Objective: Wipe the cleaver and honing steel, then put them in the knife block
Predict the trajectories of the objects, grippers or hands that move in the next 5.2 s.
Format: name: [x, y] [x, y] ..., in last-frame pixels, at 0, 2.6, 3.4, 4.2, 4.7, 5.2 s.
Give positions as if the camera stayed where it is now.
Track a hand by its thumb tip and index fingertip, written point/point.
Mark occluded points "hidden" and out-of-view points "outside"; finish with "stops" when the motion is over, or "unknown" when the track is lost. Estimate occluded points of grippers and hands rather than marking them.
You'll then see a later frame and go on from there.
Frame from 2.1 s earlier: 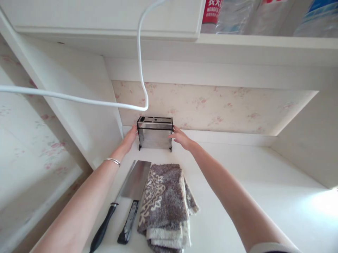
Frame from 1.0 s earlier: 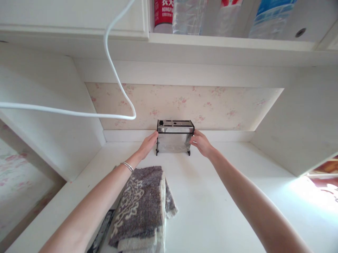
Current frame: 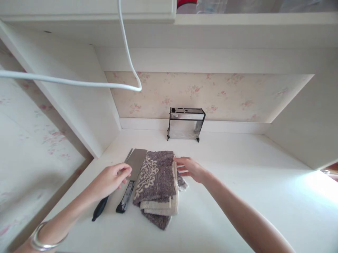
steel cleaver with dark handle: [133, 173] [180, 159] [179, 172] [181, 167] [166, 156] [178, 158]
brown and cream patterned towel: [160, 185] hidden [202, 164] [235, 161] [198, 166] [179, 178]
left hand: [132, 170]/[133, 174] [172, 198]/[176, 190] [159, 192]/[164, 188] [160, 187]/[165, 177] [154, 181]/[162, 179] [170, 192]/[168, 205]

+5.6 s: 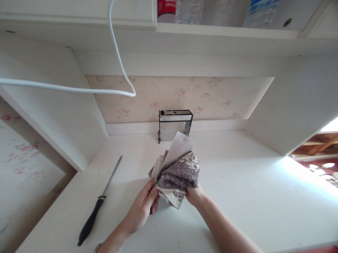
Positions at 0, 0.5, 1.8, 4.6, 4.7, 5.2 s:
steel cleaver with dark handle: [172, 158] [173, 182] [182, 165] [187, 176] stops
brown and cream patterned towel: [177, 176] [192, 165] [241, 158] [241, 181] [246, 180] [170, 181]
left hand: [159, 187]/[162, 191] [161, 195]/[159, 202] [179, 186]/[179, 174] [191, 190]/[188, 187] [187, 188]/[185, 185] [157, 171]/[169, 168]
right hand: [178, 176]/[178, 164] [189, 163]/[189, 158] [257, 158]/[246, 150] [239, 161]/[239, 159] [240, 161]/[236, 157] [173, 157]/[171, 151]

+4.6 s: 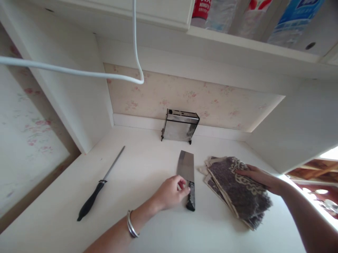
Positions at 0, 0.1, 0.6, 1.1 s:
brown and cream patterned towel: [238, 188] [243, 188] [172, 176] [164, 166]
left hand: [190, 188]/[186, 185] [186, 186]/[184, 183] [161, 164]/[171, 164] [153, 157]/[164, 160]
right hand: [239, 170]/[238, 167] [240, 170]/[236, 166] [178, 155]/[176, 149] [73, 212]/[82, 188]

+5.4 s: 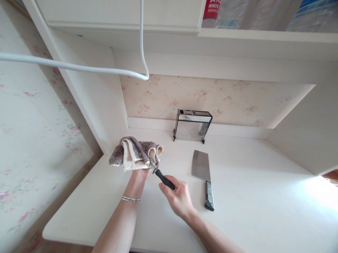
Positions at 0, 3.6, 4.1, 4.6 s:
honing steel with black handle: [156, 169] [166, 189] [206, 192] [188, 175]
brown and cream patterned towel: [135, 154] [142, 157] stops
left hand: [136, 144]/[143, 147] [142, 150]/[150, 148] unknown
right hand: [162, 185]/[161, 184] [176, 208]/[177, 220] [221, 210]/[217, 223] [194, 186]/[189, 184]

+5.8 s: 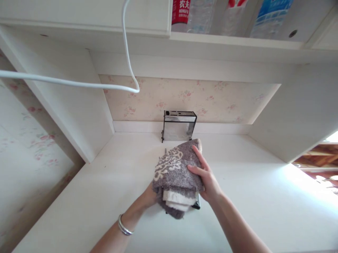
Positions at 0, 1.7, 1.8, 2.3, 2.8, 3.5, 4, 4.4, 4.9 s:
steel cleaver with dark handle: [197, 202] [192, 173] [192, 172] [203, 135] [204, 96] [194, 101] [193, 109] stops
brown and cream patterned towel: [178, 177] [238, 179] stops
left hand: [170, 179]/[170, 167] [168, 172]/[168, 177] [168, 173]/[168, 179] [169, 174]/[169, 180] [166, 174]/[167, 181] [166, 174]/[167, 180] [165, 173]/[166, 181] [162, 172]/[166, 175] [170, 182]/[168, 189]
right hand: [191, 165]/[196, 148] [205, 192]/[193, 186] [204, 190]/[194, 188] [211, 135]/[212, 134] [217, 79]/[215, 91] [202, 81]/[209, 91] [188, 102]/[193, 108] [187, 110]/[192, 115] [191, 118]/[192, 116]

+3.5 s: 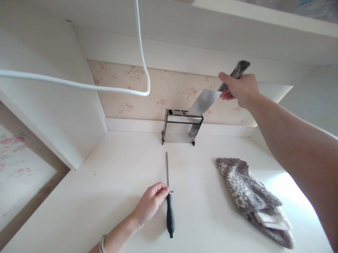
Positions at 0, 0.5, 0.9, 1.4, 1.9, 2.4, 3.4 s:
steel cleaver with dark handle: [206, 100] [202, 109] stops
honing steel with black handle: [169, 193] [169, 193] [169, 193] [170, 188] [180, 122] [169, 80] [191, 82]
left hand: [171, 188]/[171, 195] [169, 188]/[169, 196] [166, 185]/[169, 189] [175, 198]/[172, 207] [191, 121]/[184, 118] [174, 74]/[169, 73] [197, 77]/[194, 77]
right hand: [220, 75]/[224, 88] [196, 101]/[202, 108] [194, 109]/[198, 115] [198, 119]/[199, 117] [198, 153]/[195, 152] [195, 158]/[192, 156] [193, 161]/[189, 160]

